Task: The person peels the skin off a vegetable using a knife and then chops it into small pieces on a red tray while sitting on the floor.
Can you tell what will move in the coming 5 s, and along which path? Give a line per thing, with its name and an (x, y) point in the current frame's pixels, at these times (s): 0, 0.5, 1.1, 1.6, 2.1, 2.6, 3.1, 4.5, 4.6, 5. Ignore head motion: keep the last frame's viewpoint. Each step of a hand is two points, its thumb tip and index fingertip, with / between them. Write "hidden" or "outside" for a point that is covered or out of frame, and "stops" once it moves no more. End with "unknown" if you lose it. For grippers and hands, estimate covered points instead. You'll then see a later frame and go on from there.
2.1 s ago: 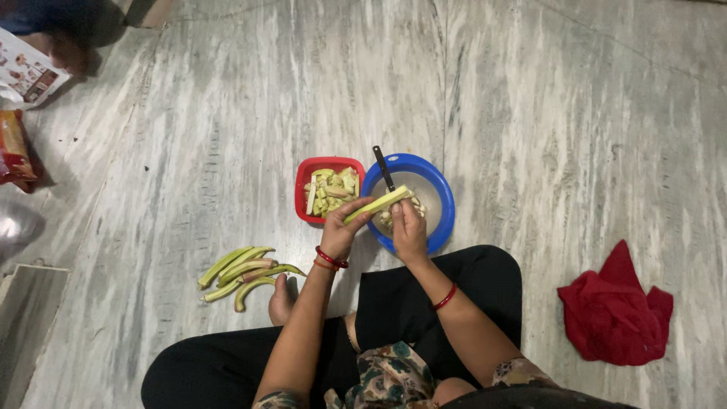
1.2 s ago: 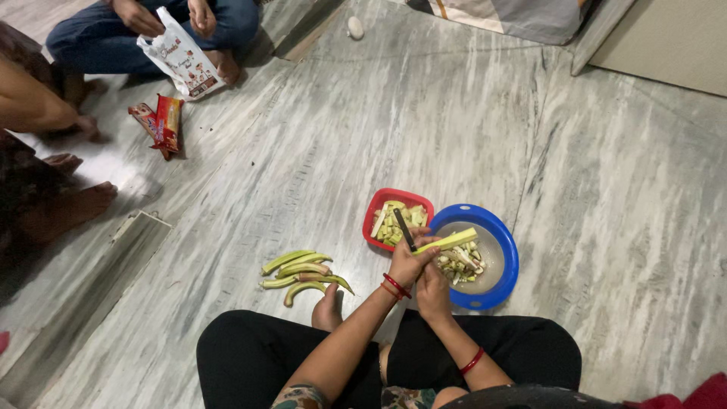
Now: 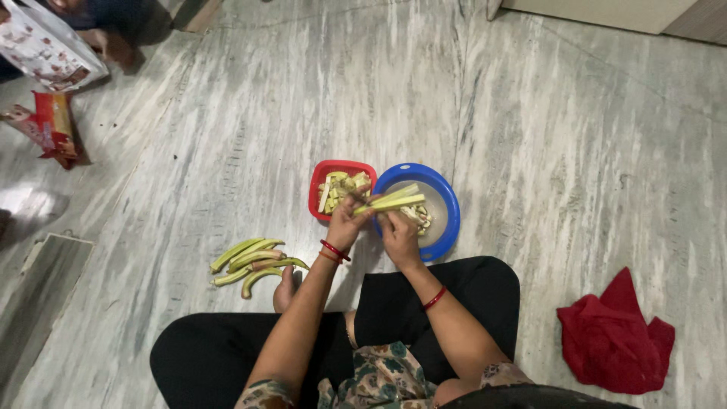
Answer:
black knife: (358, 197) (387, 175) (353, 173) (348, 180) (347, 190) (340, 180) (341, 196) (325, 191) (328, 197) (322, 190)
pale green okra pod: (389, 201) (306, 195) (335, 210) (331, 213) (330, 213) (329, 214) stops
left hand: (372, 212)/(370, 185) (294, 206)/(294, 197) (324, 216)/(327, 208) (320, 220)/(323, 211) (321, 220)/(324, 211) (321, 220)/(323, 211) (321, 220)/(323, 211) (323, 222)/(322, 213) stops
right hand: (381, 217)/(381, 213) (393, 204)/(384, 204) (360, 195)/(362, 206) (357, 198)/(354, 214) (352, 200)/(345, 208) (352, 202)/(345, 214) (347, 204)/(340, 210) (337, 208)/(332, 219) stops

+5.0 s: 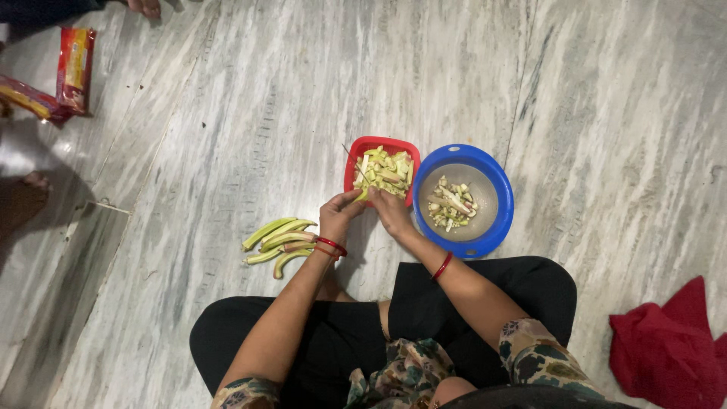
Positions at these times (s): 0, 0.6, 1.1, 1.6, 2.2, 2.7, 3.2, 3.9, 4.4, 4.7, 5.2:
black knife: (358, 168) (362, 185) (358, 177) (360, 180) (355, 177) (368, 181) (370, 179) (392, 154) (397, 156) (398, 157) (406, 167)
pale green okra pod: (360, 197) (361, 200) (362, 197) (363, 196) (361, 197) (366, 196) (369, 197) (374, 197) (375, 197) (374, 199) hidden
left hand: (361, 204)/(360, 192) (360, 205)/(356, 193) (359, 204)/(354, 187) (361, 204)/(352, 188) (364, 202)/(350, 185) (364, 203)/(353, 186) (365, 202)/(359, 192) (372, 203)/(369, 194) (373, 205)/(367, 198) (371, 206)/(357, 191) (315, 177)/(303, 162)
right hand: (374, 189)/(367, 198) (370, 192)/(371, 211) (375, 188)/(368, 208) (375, 188)/(368, 206) (371, 193)/(363, 210) (380, 187)/(373, 202) (381, 188)/(373, 194) (382, 197)/(378, 190) (384, 201)/(380, 190) (384, 205)/(380, 190) (391, 181)/(391, 175)

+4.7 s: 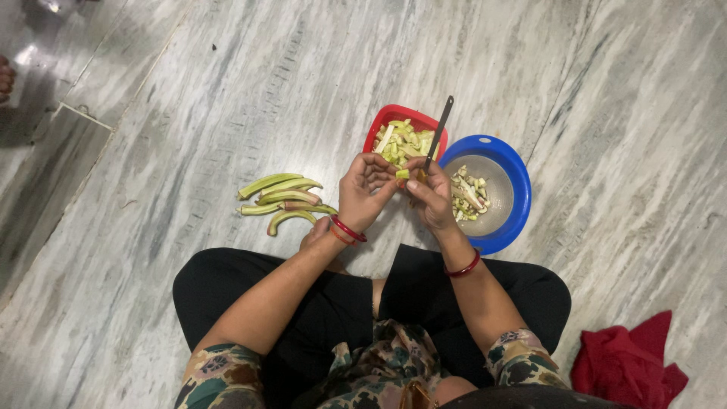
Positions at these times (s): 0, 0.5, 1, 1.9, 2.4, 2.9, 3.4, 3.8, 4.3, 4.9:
black knife: (438, 134) (438, 146) (443, 139) (452, 127) (474, 176) (490, 179) (482, 153) (483, 166) (508, 163) (482, 160)
pale green okra pod: (266, 182) (266, 182) (265, 185) (366, 135) (454, 225) (456, 202) (452, 182) (452, 186) stops
left hand: (396, 181)/(385, 162) (344, 137)/(335, 118) (277, 166)/(276, 166) (365, 143)/(371, 130) (464, 214)/(474, 197) (448, 193)/(443, 172) (436, 184)/(426, 171) (437, 193)/(435, 174) (439, 193)/(439, 172) (440, 198)/(442, 177)
right hand: (411, 183)/(409, 166) (420, 157)/(420, 151) (425, 155)/(422, 150) (446, 158)/(439, 161) (480, 202)/(467, 199) (489, 192)/(475, 201) (482, 191)/(469, 201) (482, 192)/(470, 202) (499, 195)/(490, 188) (479, 192)/(471, 190)

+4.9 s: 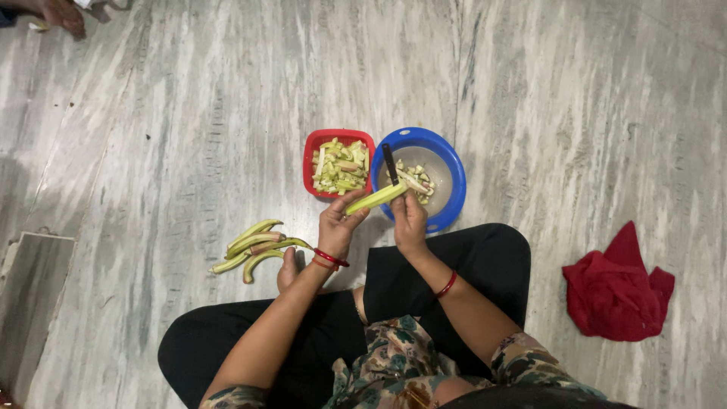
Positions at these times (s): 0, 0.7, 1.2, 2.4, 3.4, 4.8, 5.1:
black knife: (391, 166) (341, 190) (328, 207) (337, 136) (333, 143) (323, 165) (322, 153)
pale green okra pod: (376, 198) (374, 196) (377, 200) (330, 175) (325, 180) stops
left hand: (367, 211)/(363, 191) (364, 211)/(357, 189) (365, 215)/(353, 182) (321, 187)/(316, 173) (319, 190)/(315, 177) stops
right hand: (397, 195)/(392, 194) (357, 222)/(352, 213) (372, 215)/(365, 206) (353, 166)/(345, 173) (346, 168)/(341, 181) (333, 177)/(330, 192) (337, 172)/(331, 188)

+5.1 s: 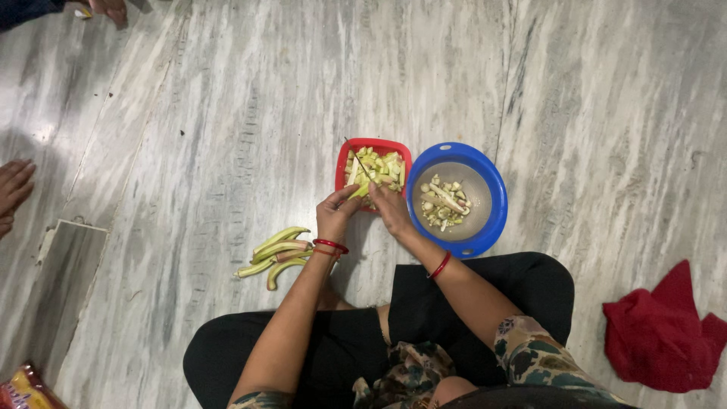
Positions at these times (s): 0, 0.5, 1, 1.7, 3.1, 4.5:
black knife: (360, 164) (360, 167) (358, 178) (376, 199) (397, 155) (435, 195)
green okra pod with pinkish end: (279, 247) (279, 247) (279, 247) (279, 247) (352, 221) (424, 241)
left hand: (358, 201)/(356, 188) (359, 200)/(356, 189) (359, 198)/(353, 187) (241, 176)/(234, 168) (355, 204)/(357, 186) (416, 238)/(428, 227)
right hand: (374, 184)/(365, 198) (371, 183)/(361, 198) (367, 189)/(363, 208) (405, 197)/(406, 189) (422, 178)/(423, 176) (448, 216)/(441, 227)

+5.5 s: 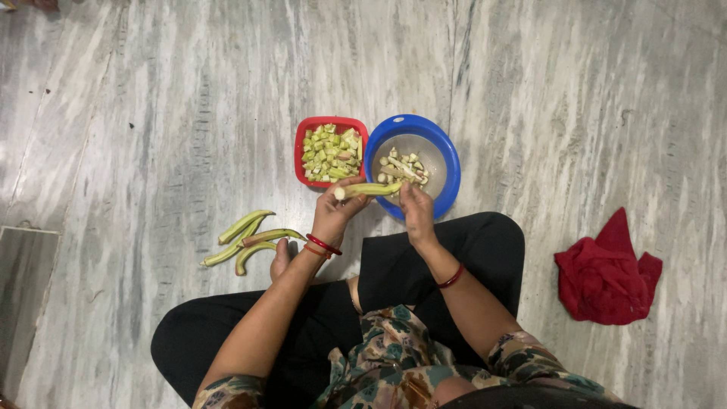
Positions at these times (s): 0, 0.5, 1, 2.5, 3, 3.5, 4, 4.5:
black knife: (400, 168) (410, 160) (349, 211) (380, 188) (355, 183) (352, 190) (346, 211) (383, 194)
green okra pod with pinkish end: (369, 190) (370, 197) (363, 212) (357, 209) (361, 213) (357, 210) (356, 208) (356, 201)
left hand: (364, 198)/(361, 178) (359, 196)/(361, 183) (355, 198)/(368, 200) (348, 198)/(365, 190) (351, 201)/(366, 197) (351, 200)/(360, 204) (347, 195)/(361, 196) (345, 191)/(359, 183)
right hand: (409, 184)/(399, 201) (431, 179)/(404, 195) (367, 252)/(377, 209) (422, 183)/(397, 195) (367, 245)/(380, 193) (357, 248)/(379, 206) (355, 248)/(381, 225) (405, 194)/(393, 214)

